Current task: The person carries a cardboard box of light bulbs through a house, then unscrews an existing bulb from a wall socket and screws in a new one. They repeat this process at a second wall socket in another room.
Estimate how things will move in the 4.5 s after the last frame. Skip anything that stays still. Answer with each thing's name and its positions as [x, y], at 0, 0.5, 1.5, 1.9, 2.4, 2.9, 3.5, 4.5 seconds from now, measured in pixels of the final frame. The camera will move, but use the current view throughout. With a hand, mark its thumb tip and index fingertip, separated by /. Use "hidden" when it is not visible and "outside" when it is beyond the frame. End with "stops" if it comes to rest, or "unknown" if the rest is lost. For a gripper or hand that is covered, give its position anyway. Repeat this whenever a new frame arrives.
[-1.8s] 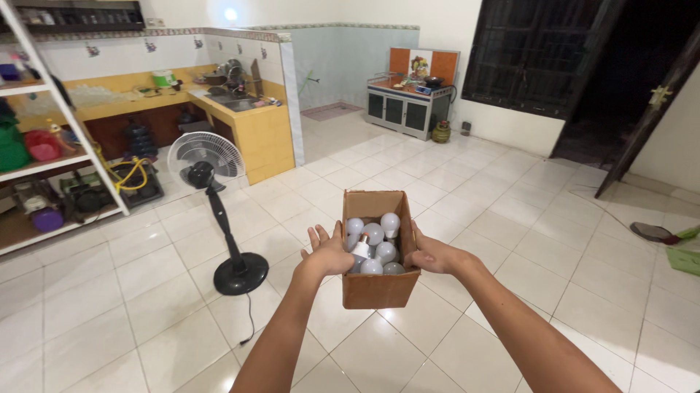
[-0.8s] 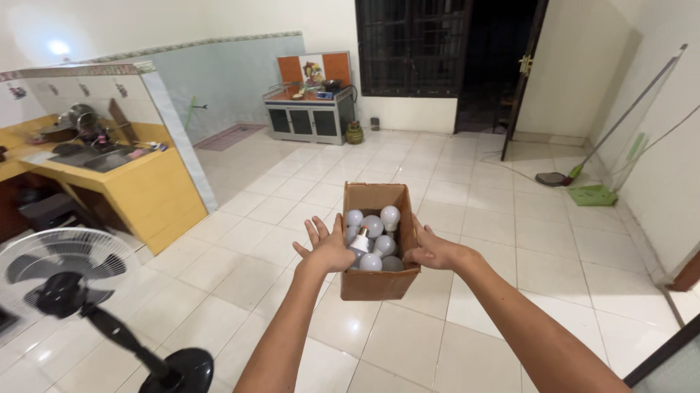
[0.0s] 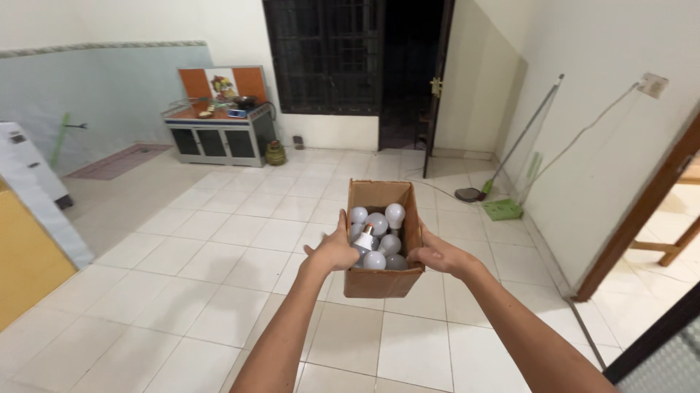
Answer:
cardboard box of light bulbs: [382, 239] [414, 216] [520, 196] [613, 203] [675, 199] outside outside outside
left hand: [350, 259]/[338, 211] [384, 223]/[379, 184] [497, 185]/[507, 153] [582, 189]/[600, 157] [627, 184]/[657, 156] [667, 182]/outside outside outside
right hand: [412, 258]/[412, 212] [437, 234]/[444, 193] [536, 225]/[576, 202] [635, 233]/[694, 213] outside outside outside outside

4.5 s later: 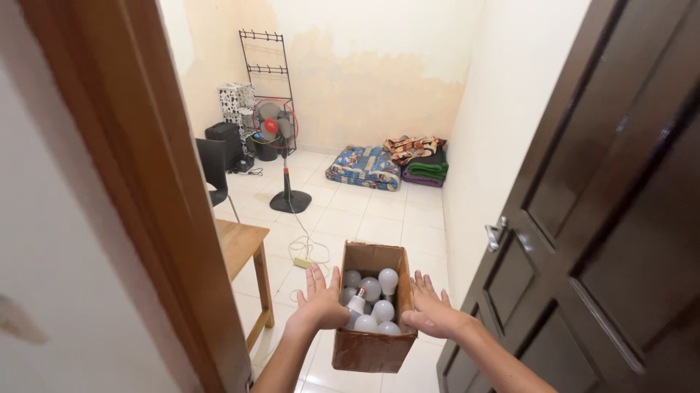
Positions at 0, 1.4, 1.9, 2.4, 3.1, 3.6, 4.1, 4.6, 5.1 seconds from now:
cardboard box of light bulbs: [373, 306] [324, 194] [272, 200] [240, 212] [208, 209] [208, 186] [203, 178] [201, 185] [201, 185]
left hand: [341, 317]/[331, 267] [303, 239]/[271, 217] [255, 244]/[221, 229] [232, 257]/[203, 251] [211, 254]/[184, 248] [211, 231]/[187, 237] [201, 231]/[177, 234] [199, 237]/[176, 242] [166, 229]/[149, 228]
right hand: [410, 323]/[414, 277] [331, 220]/[320, 204] [283, 225]/[273, 211] [260, 231]/[251, 218] [237, 234]/[233, 223] [227, 217]/[221, 205] [218, 215]/[213, 212] [211, 224]/[204, 210] [186, 214]/[173, 201]

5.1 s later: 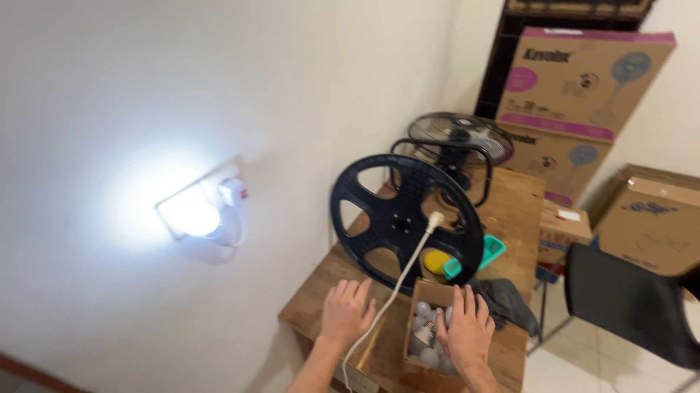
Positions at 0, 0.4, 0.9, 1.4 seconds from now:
left hand: [372, 301]/[367, 280] [275, 262]/[271, 241] [211, 241]/[190, 217] [234, 204]/[202, 196]
right hand: [438, 312]/[457, 286] [351, 230]/[354, 200] [244, 175]/[221, 152] [253, 168]/[234, 147]

